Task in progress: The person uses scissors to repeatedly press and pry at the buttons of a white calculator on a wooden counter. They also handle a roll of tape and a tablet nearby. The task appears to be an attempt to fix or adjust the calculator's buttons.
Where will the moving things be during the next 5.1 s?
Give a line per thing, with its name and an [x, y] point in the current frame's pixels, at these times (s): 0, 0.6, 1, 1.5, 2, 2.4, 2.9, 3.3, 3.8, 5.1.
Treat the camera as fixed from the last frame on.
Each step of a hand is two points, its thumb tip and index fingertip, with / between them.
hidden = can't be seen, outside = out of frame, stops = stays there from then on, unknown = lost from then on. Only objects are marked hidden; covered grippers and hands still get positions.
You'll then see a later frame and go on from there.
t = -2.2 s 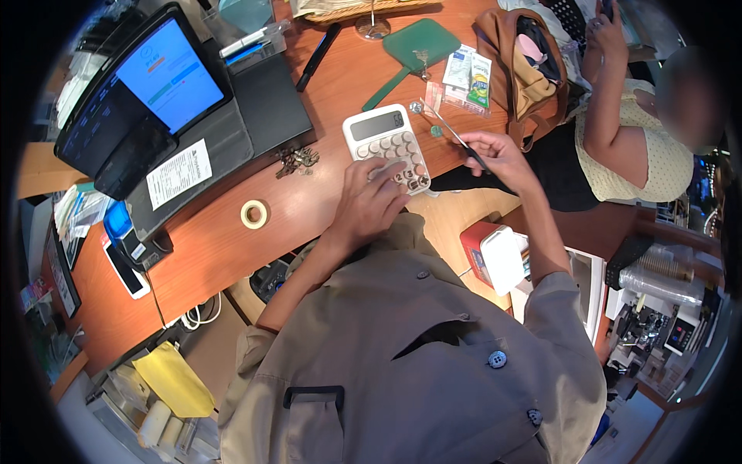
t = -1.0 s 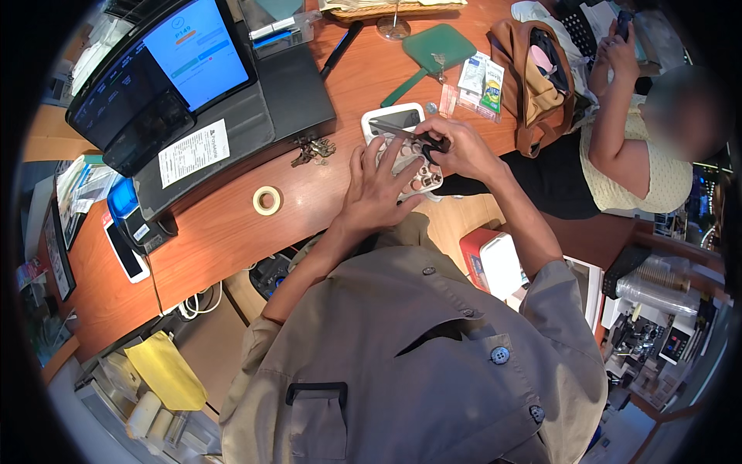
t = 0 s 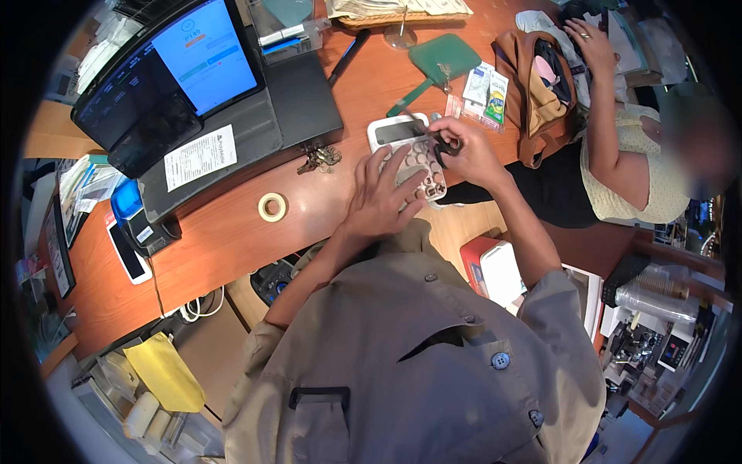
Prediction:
black-handled scissors: [432, 137] [449, 133] [419, 147] [418, 149] [416, 154] [412, 147] [443, 139] [484, 130] [439, 142] [445, 140]
left hand: [419, 199]/[421, 173] [410, 160]/[414, 149] [387, 159]/[387, 152] [384, 162]/[383, 156] [382, 165]/[385, 159] [381, 162]/[385, 157] [384, 153]/[382, 151] [398, 148]/[397, 137] [391, 156]/[393, 148] [370, 151]/[379, 154]
right hand: [433, 154]/[429, 132] [422, 155]/[434, 132] [398, 166]/[405, 145] [397, 175]/[402, 150] [395, 177]/[399, 156] [396, 174]/[397, 153] [414, 166]/[419, 140] [446, 155]/[453, 125] [414, 166]/[416, 140] [451, 158]/[452, 148]

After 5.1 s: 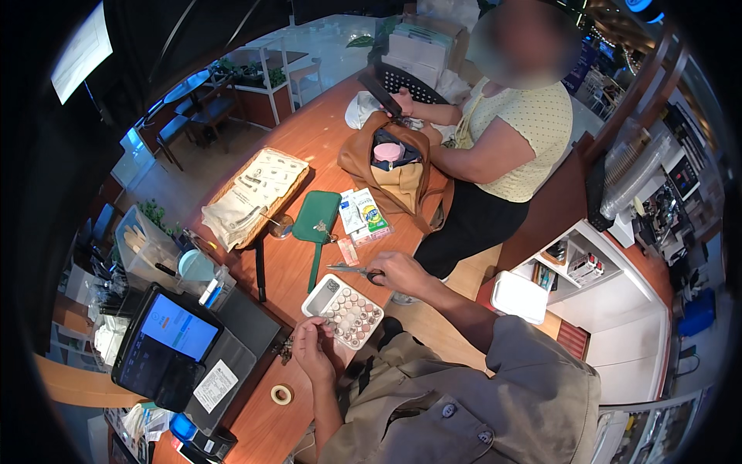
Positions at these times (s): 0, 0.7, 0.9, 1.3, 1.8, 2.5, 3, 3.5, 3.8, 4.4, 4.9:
left hand: [313, 324]/[320, 322] [310, 321]/[320, 311] [313, 324]/[321, 311] [324, 322]/[322, 305] [329, 323]/[319, 302] [330, 323]/[315, 303] [318, 328]/[308, 309] [312, 331]/[308, 322] [314, 336]/[310, 330] [306, 329]/[307, 329] [309, 329]/[316, 327]
right hand: [376, 279]/[372, 272] [327, 313]/[319, 305] [324, 312]/[319, 305] [329, 307]/[330, 304] [323, 308]/[324, 307] [319, 309]/[320, 309] [314, 315]/[314, 319] [313, 329]/[316, 333] [317, 331]/[320, 333] [316, 329]/[309, 323] [319, 325]/[319, 320]

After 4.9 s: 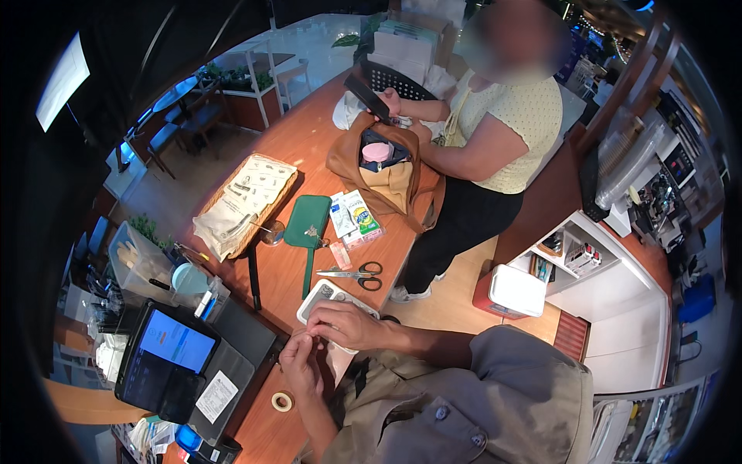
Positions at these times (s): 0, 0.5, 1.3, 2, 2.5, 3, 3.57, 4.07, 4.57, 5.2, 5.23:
white calculator: [337, 316] [337, 316] [337, 316] [337, 316] [337, 316] [336, 316] [324, 311] [330, 317] [325, 329] stops
black-handled scissors: [352, 275] [352, 275] [352, 275] [352, 275] [352, 275] [359, 271] [366, 268] [381, 298] [387, 334] [376, 346] [376, 346]
left hand: [305, 336]/[312, 333] [325, 340]/[330, 339] [315, 358]/[317, 355] [322, 350]/[321, 348] [326, 349]/[316, 343] [352, 347]/[328, 319] [356, 341]/[312, 314] [354, 344]/[318, 306] [340, 364]/[331, 343] stops
right hand: [314, 332]/[314, 327] [315, 314]/[312, 310] [293, 316]/[288, 312] [265, 328]/[259, 326] [269, 308]/[267, 304] [385, 282]/[374, 267] [385, 282]/[366, 272] [396, 309]/[380, 304] [402, 343]/[386, 338] [388, 357]/[373, 349] [387, 358]/[372, 350]

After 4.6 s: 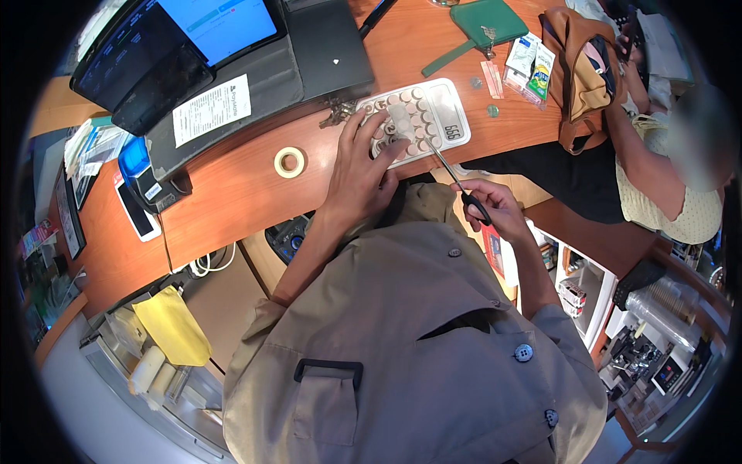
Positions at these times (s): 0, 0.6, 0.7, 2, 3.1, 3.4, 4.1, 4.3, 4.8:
white calculator: [414, 123] [414, 125] [414, 125] [414, 125] [413, 139] stops
black-handled scissors: [459, 186] [438, 185] [437, 186] [438, 182] [455, 180] [451, 182] [451, 178] [460, 172] [460, 106]
left hand: [387, 169]/[408, 142] [387, 170]/[409, 146] [387, 169]/[409, 146] [388, 166]/[408, 142] [390, 165]/[407, 126] [379, 172]/[395, 152] [381, 169]/[396, 152] [382, 171]/[395, 148] [376, 168]/[367, 127]
right hand: [465, 209]/[451, 187] [440, 208]/[429, 185] [438, 207]/[428, 184] [434, 203]/[433, 175] [467, 199]/[450, 179] [459, 198]/[442, 182] [462, 200]/[447, 174] [474, 198]/[456, 173] [467, 126]/[460, 101]

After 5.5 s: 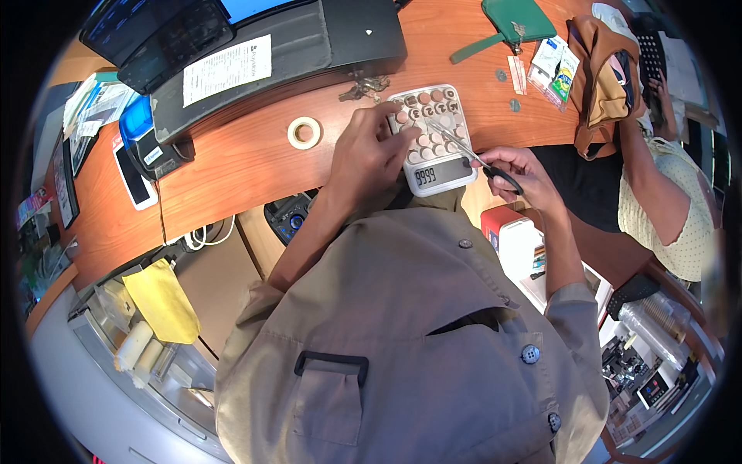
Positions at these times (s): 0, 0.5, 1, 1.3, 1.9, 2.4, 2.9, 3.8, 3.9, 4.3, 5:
black-handled scissors: [480, 160] [488, 151] [484, 149] [486, 150] [485, 144] [482, 142] [481, 142] [479, 122] [479, 121] [477, 119] [490, 119]
right hand: [493, 179]/[473, 164] [497, 167]/[482, 155] [496, 162]/[479, 153] [500, 161]/[478, 149] [506, 163]/[485, 145] [503, 162]/[479, 140] [502, 158]/[480, 140] [509, 132]/[477, 120] [510, 130]/[475, 118] [509, 126]/[471, 117] [517, 137]/[489, 115]

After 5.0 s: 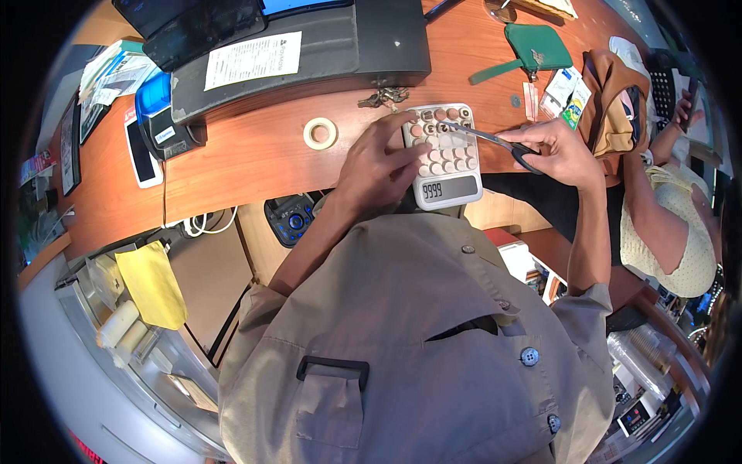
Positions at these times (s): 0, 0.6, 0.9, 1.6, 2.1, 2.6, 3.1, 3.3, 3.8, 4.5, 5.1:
white calculator: [442, 155] [442, 155] [442, 155] [442, 155] [442, 155] [442, 155] [442, 155] [446, 156] [451, 157] [457, 154] [457, 154]
black-handled scissors: [500, 142] [482, 170] [508, 154] [486, 188] [497, 174] [491, 181] [489, 184] [482, 192] [532, 156] [463, 215] [451, 212]
small scrap of tape: hidden [421, 158] [413, 124] [390, 41] [385, 42] [380, 42] stops
left hand: [415, 163]/[428, 146] [415, 147]/[413, 147] [385, 63]/[386, 57] [378, 32]/[373, 27] [387, 42]/[410, 30] [362, 38]/[360, 32] [416, 92]/[428, 80] [400, 164]/[446, 119] [407, 192]/[432, 132] [415, 189]/[444, 158] [412, 190]/[442, 159]
right hand: [524, 161]/[500, 137] [515, 196]/[495, 164] [532, 185]/[521, 147] [482, 211]/[483, 179] [487, 197]/[488, 167] [477, 205]/[481, 177] [470, 208]/[478, 181] [468, 217]/[475, 190] [517, 162]/[526, 144] [466, 236]/[453, 217] [443, 231]/[443, 204]

